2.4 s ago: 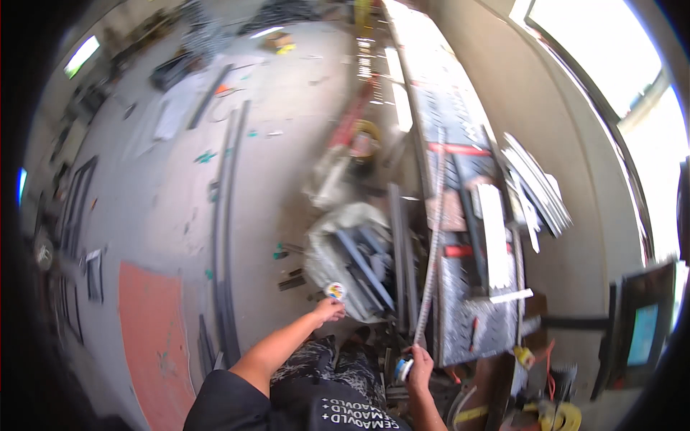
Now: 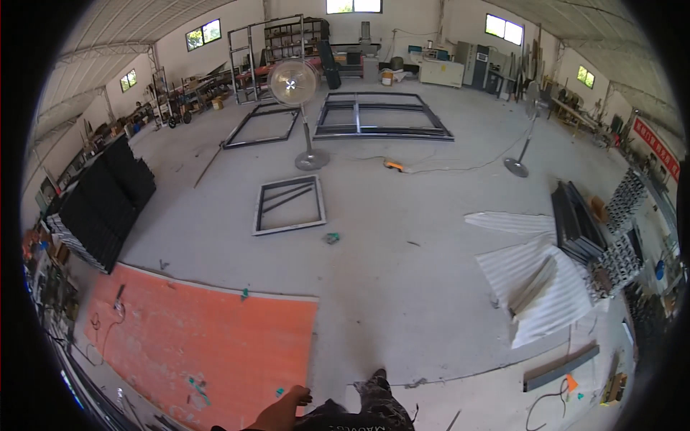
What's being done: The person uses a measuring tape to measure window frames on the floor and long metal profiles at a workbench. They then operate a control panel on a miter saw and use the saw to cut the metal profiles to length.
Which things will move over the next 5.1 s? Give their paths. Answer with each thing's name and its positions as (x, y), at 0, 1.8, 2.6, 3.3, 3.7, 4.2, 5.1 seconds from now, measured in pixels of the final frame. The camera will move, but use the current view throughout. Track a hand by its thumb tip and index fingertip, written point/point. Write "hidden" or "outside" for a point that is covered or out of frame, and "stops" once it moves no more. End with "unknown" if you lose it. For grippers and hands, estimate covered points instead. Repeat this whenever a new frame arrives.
tape measure: hidden (383, 121) (371, 110) (366, 125) (364, 127) stops
left hand: (311, 392)/(310, 394) (333, 140)/(334, 143) (350, 114)/(350, 114) (335, 133)/(336, 134) stops
right hand: outside (382, 118)/(381, 121) (368, 114)/(371, 115) (366, 130)/(368, 131) stops

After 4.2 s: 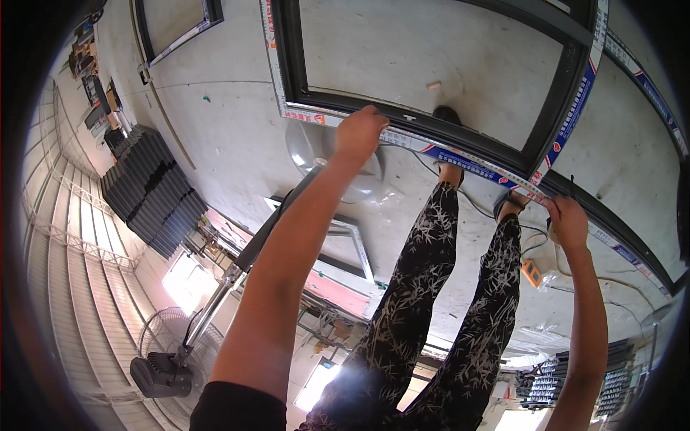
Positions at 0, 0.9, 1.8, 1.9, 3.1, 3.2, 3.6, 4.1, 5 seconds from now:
tape measure: (554, 231) (551, 228) (553, 227) (563, 225) (629, 124) (630, 125) (627, 113) (623, 109) (586, 146)
left hand: (382, 125)/(385, 124) (380, 125)/(379, 121) (381, 120)/(380, 112) (387, 112)/(386, 100) outside outside outside outside (400, 28)/(402, 21)

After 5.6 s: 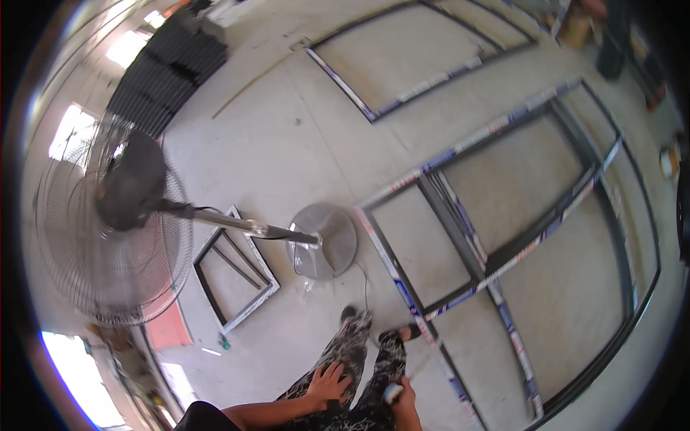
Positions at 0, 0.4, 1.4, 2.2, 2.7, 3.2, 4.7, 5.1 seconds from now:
tape measure: (392, 393) hidden hidden hidden (132, 344) (134, 343) hidden (107, 321)
left hand: (347, 393)/(348, 378) (290, 409)/(295, 401) (206, 401)/(215, 400) (169, 397)/(171, 397) (161, 400)/(164, 399) (144, 391)/(146, 391) (111, 352)/(112, 351) (102, 337)/(103, 337)
right hand: (406, 379)/(393, 381) (394, 371)/(384, 385) (174, 320)/(179, 321) (157, 336)/(160, 334) (130, 345)/(132, 342) (130, 345)/(132, 344) (112, 326)/(114, 327) (103, 321)/(105, 321)

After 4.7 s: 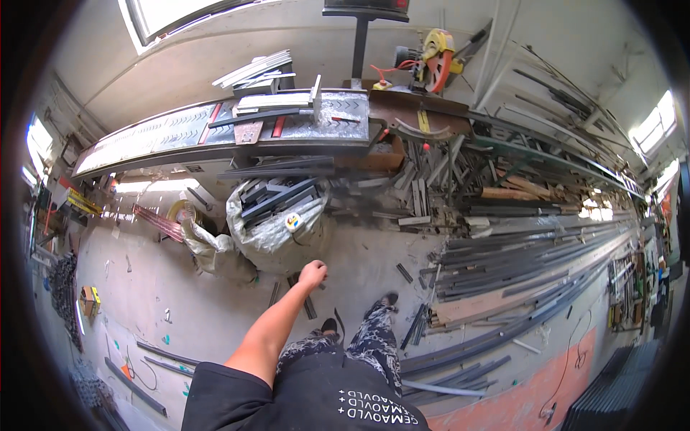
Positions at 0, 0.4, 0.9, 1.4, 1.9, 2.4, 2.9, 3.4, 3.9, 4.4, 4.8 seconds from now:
tape measure: hidden (451, 270) (332, 190) (274, 230) (278, 216) stops
left hand: (324, 268)/(327, 270) (402, 238)/(400, 242) (335, 194)/(324, 196) (265, 238)/(262, 241) (282, 110)/(280, 110) (318, 94)/(309, 95) stops
right hand: (416, 390)/(409, 398) (458, 248)/(454, 256) (374, 170)/(369, 178) (378, 156)/(377, 162) (384, 146)/(384, 151) (402, 105)/(400, 110) outside outside outside outside (357, 0)/outside

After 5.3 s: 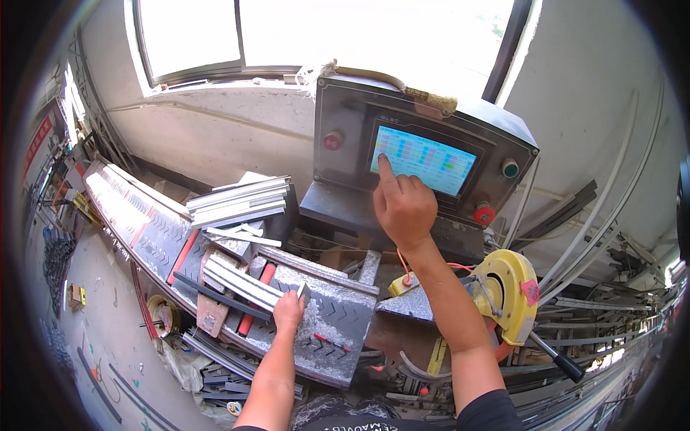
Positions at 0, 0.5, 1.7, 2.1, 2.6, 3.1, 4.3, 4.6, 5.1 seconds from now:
long dark gray metal profile: hidden hidden hidden hidden hidden hidden hidden (413, 343) (373, 330)
left hand: (303, 298)/(294, 300) (302, 298)/(293, 300) (352, 390)/(353, 381) (342, 384)/(340, 375) (343, 384)/(342, 381) (336, 381)/(335, 377) (337, 388)/(334, 383) (338, 386)/(335, 382) (364, 343)/(364, 327)
right hand: (387, 186)/(385, 158) (382, 188)/(377, 166) outside (399, 398)/(397, 398) (428, 406)/(426, 410) (410, 406)/(409, 409) (464, 338)/(467, 333) (390, 341)/(388, 342) (422, 343)/(418, 345)

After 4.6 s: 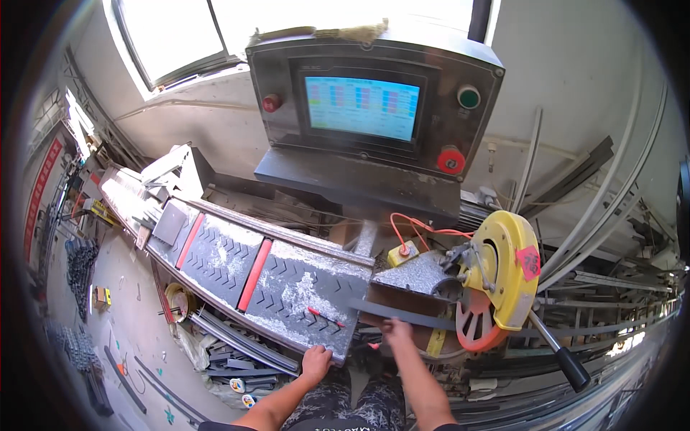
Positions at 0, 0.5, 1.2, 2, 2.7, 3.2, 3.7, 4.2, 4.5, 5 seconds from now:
long dark gray metal profile: (415, 318) (370, 303) (338, 288) (386, 294) (384, 291) (376, 289) (377, 288) stops
left hand: (333, 362)/(329, 358) (358, 316)/(356, 299) (300, 276)/(300, 274) (371, 300)/(368, 286) stops
right hand: (390, 315)/(388, 317) (424, 318)/(420, 320) (437, 313)/(432, 315) (422, 304)/(420, 305) (577, 279)/(574, 276) (526, 298)/(518, 300) (537, 312)/(530, 313) (541, 256)/(536, 256) (590, 308)/(589, 295) (542, 365)/(549, 345)

